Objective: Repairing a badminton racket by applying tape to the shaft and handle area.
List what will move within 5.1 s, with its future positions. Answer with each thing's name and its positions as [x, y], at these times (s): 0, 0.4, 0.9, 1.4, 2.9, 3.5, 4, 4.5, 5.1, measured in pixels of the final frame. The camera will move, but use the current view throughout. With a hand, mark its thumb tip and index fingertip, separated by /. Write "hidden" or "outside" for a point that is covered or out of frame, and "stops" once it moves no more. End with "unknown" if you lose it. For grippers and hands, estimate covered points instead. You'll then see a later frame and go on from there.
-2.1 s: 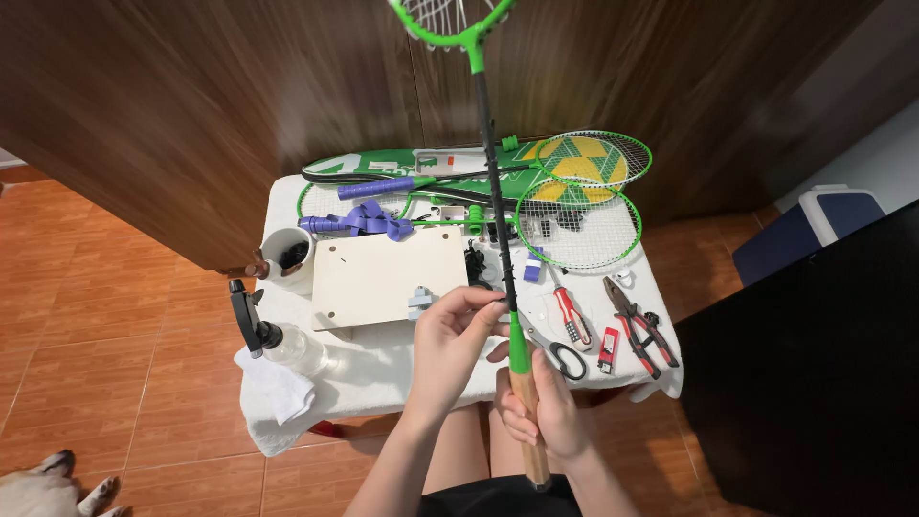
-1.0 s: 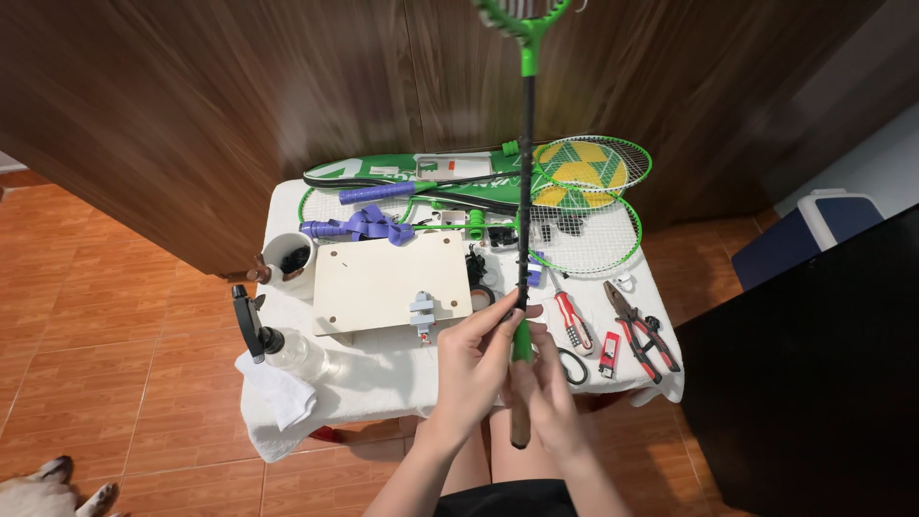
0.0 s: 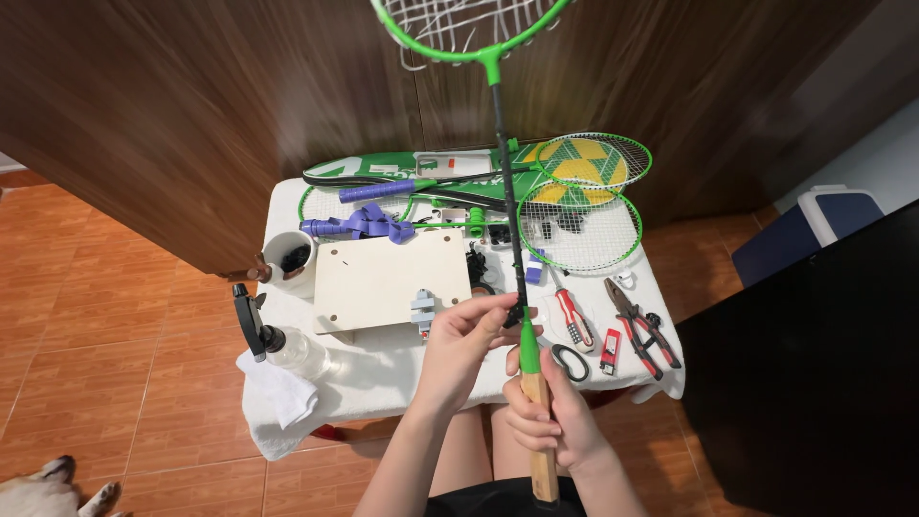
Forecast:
green badminton racket with bare wooden handle: [507, 169] [505, 163] [516, 152] [496, 161] [464, 184] [510, 172] [510, 172] [477, 165] [507, 157]
strip of black tape: [513, 314] [514, 305] [519, 313] [506, 302] [492, 298] [518, 302] [526, 334] [499, 299] [510, 309]
left hand: [501, 309]/[518, 296] [511, 318]/[512, 288] [504, 320]/[519, 287] [508, 319]/[508, 284] [486, 289]/[499, 290] [494, 294]/[521, 292] [498, 315]/[527, 300] [507, 305]/[503, 279] [500, 312]/[501, 301]
right hand: [552, 349]/[514, 374] [545, 347]/[507, 360] [553, 349]/[512, 367] [547, 356]/[507, 381] [501, 372]/[502, 367] [556, 355]/[555, 418] [551, 347]/[563, 421] [518, 361]/[507, 335] [526, 360]/[517, 336]

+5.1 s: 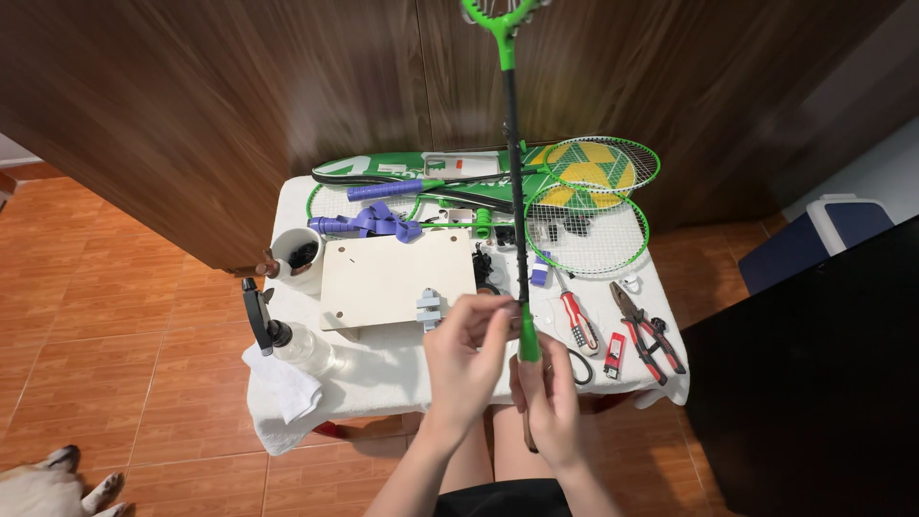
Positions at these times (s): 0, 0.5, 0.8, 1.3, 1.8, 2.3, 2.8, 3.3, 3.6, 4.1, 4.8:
green badminton racket with bare wooden handle: [515, 158] [528, 171] [548, 157] [497, 172] [545, 188] [531, 174] [527, 175] [486, 186] [506, 178] [510, 183] [487, 175]
strip of black tape: [515, 309] [517, 300] [542, 275] [480, 285] [521, 307] [515, 310] [518, 305] [512, 308] [515, 304] [522, 305] [508, 286]
left hand: [506, 312]/[507, 301] [505, 299]/[510, 300] [487, 314]/[499, 289] [483, 324]/[496, 326] [506, 346]/[515, 360] [505, 332]/[517, 328] [492, 325]/[512, 326] [497, 324]/[508, 327] [502, 320]/[510, 314] [503, 322]/[514, 320] [499, 313]/[490, 316]
right hand: [530, 361]/[521, 336] [560, 367]/[518, 374] [567, 348]/[527, 348] [557, 315]/[530, 304] [511, 318]/[507, 313] [524, 317]/[537, 325] [536, 307]/[527, 310] [523, 313]/[514, 311] [528, 312]/[525, 316] [539, 310]/[534, 314] [541, 306]/[529, 283]

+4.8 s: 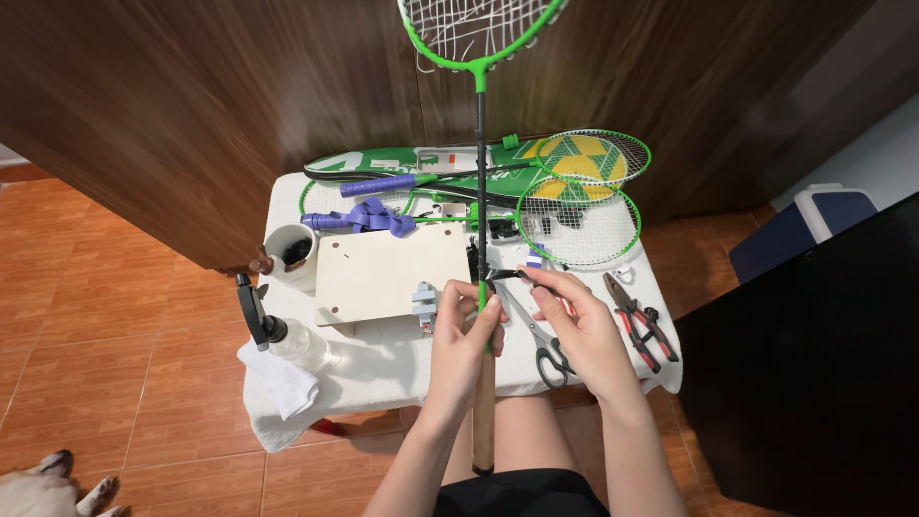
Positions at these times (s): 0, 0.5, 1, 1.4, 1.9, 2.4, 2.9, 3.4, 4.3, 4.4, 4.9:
green badminton racket with bare wooden handle: [481, 164] [483, 165] [483, 167] [485, 166] [482, 169] [493, 171] [495, 179] [486, 185] [464, 190] [464, 186] [496, 186]
left hand: [496, 300]/[487, 304] [495, 309]/[488, 313] [493, 311]/[486, 312] [495, 311]/[487, 313] [496, 314]/[487, 315] [507, 317]/[496, 306] [496, 309]/[503, 303] [500, 311]/[495, 307] [492, 311]/[491, 316] [489, 306]/[486, 312] [505, 307]/[501, 310]
right hand: [537, 292]/[525, 271] [542, 272]/[533, 262] [524, 290]/[504, 275] [508, 294]/[507, 272] [511, 284]/[526, 264] [495, 296]/[512, 264] [510, 296]/[537, 291] [517, 289]/[540, 287] [527, 286]/[548, 289] [524, 286]/[537, 286] [521, 280]/[503, 274]

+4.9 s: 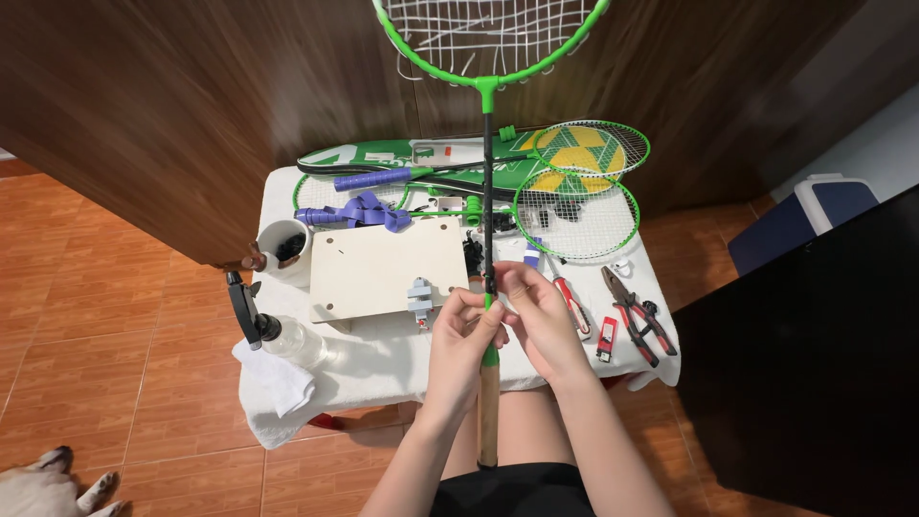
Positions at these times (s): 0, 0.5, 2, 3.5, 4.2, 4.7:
green badminton racket with bare wooden handle: [488, 181] [492, 184] [472, 196] [478, 182] [438, 198] [443, 197]
left hand: [498, 305]/[495, 307] [498, 308]/[491, 310] [497, 308]/[494, 299] [485, 303]/[491, 285] [503, 304]/[502, 298] [471, 296]/[485, 288]
right hand: [514, 276]/[497, 270] [500, 288]/[489, 275] [513, 279]/[505, 275] [502, 293]/[499, 277] stops

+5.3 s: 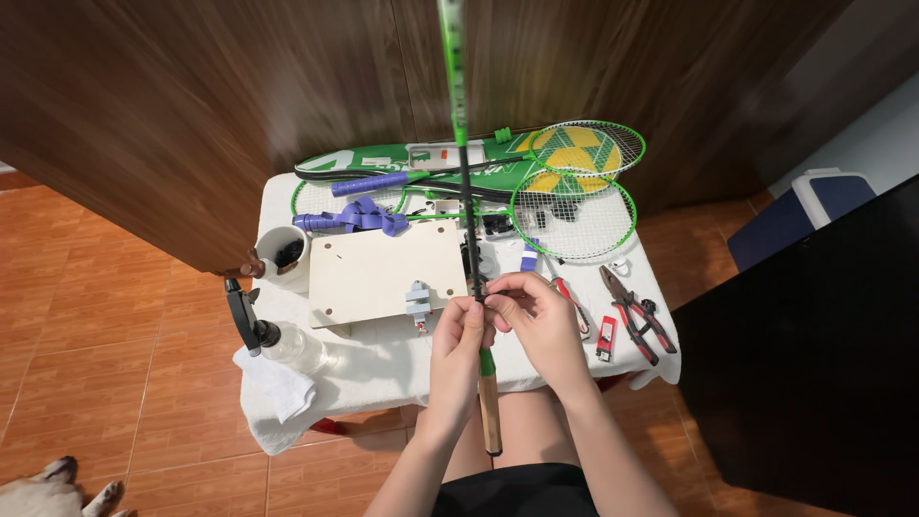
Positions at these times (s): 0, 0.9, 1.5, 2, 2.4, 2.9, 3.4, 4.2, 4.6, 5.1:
green badminton racket with bare wooden handle: [468, 201] [390, 217] [383, 249] [362, 265] [372, 269] [370, 267] [369, 272] [395, 275] stops
strip of black tape: [485, 294] [597, 257] [679, 272] [651, 301] [661, 291] hidden hidden hidden hidden hidden
crumpled wad of black tape: [467, 257] [467, 257] [467, 257] [467, 257] [467, 257] [467, 257] [470, 240] [645, 284] [658, 292] [659, 295]
left hand: [475, 304]/[489, 312] [438, 305]/[431, 302] [412, 350]/[410, 342] [400, 365]/[401, 357] [403, 368]/[405, 358] [402, 369]/[403, 362] [399, 376]/[402, 370] [418, 379]/[419, 371] [419, 381]/[420, 375] [422, 385]/[423, 379]
right hand: [492, 301]/[491, 290] [615, 248]/[608, 239] [675, 275]/[680, 264] [655, 301]/[658, 294] [655, 292]/[664, 287] [477, 253]/[479, 239] [479, 241]/[485, 228] [653, 289]/[648, 270] [655, 306]/[656, 283] [661, 314]/[660, 287]

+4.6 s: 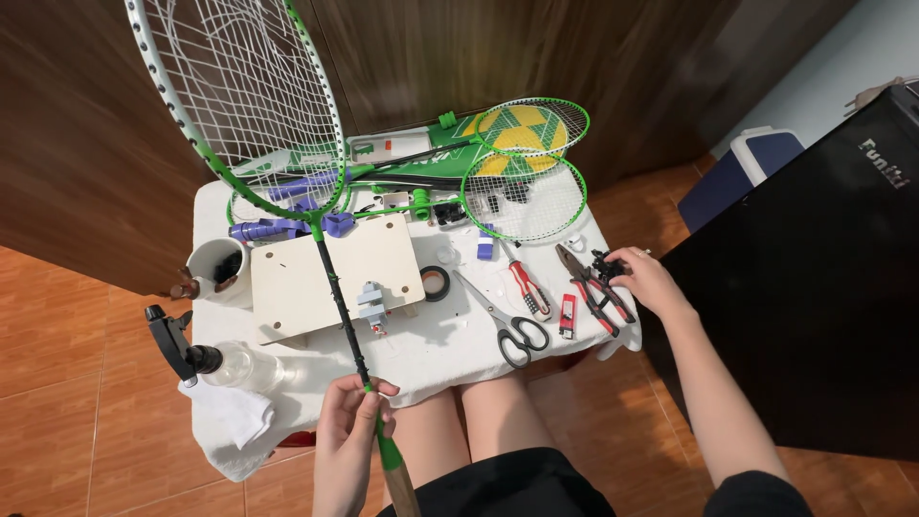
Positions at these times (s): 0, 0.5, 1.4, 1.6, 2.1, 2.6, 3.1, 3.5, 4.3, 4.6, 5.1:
green badminton racket with bare wooden handle: [336, 287] [339, 290] [346, 310] [347, 309] [331, 314] [335, 312] [330, 313] [342, 306] [338, 313] [335, 316] [330, 316]
crumpled wad of black tape: [609, 269] [610, 271] [606, 273] [608, 271] [607, 268] [607, 268] [607, 268] [607, 268] [602, 261] [621, 233] [593, 270]
red and black pliers: [590, 286] [590, 286] [590, 286] [590, 286] [588, 282] [566, 277] [550, 276] stops
left hand: [372, 393]/[373, 386] [376, 397]/[378, 389] [378, 413]/[380, 405] [379, 410]/[381, 401] [369, 415]/[369, 405] [371, 415]/[370, 405] [367, 416]/[368, 408] [377, 411]/[379, 401] [373, 415]/[374, 408] stops
right hand: [609, 282]/[607, 259] [615, 289]/[612, 263] [615, 280]/[607, 264] [617, 288]/[609, 271] [592, 313]/[615, 276] [562, 297]/[594, 274] [563, 291]/[575, 277] [603, 294]/[616, 292] [604, 263]/[602, 244] [628, 229]/[629, 219] [596, 265]/[600, 263]

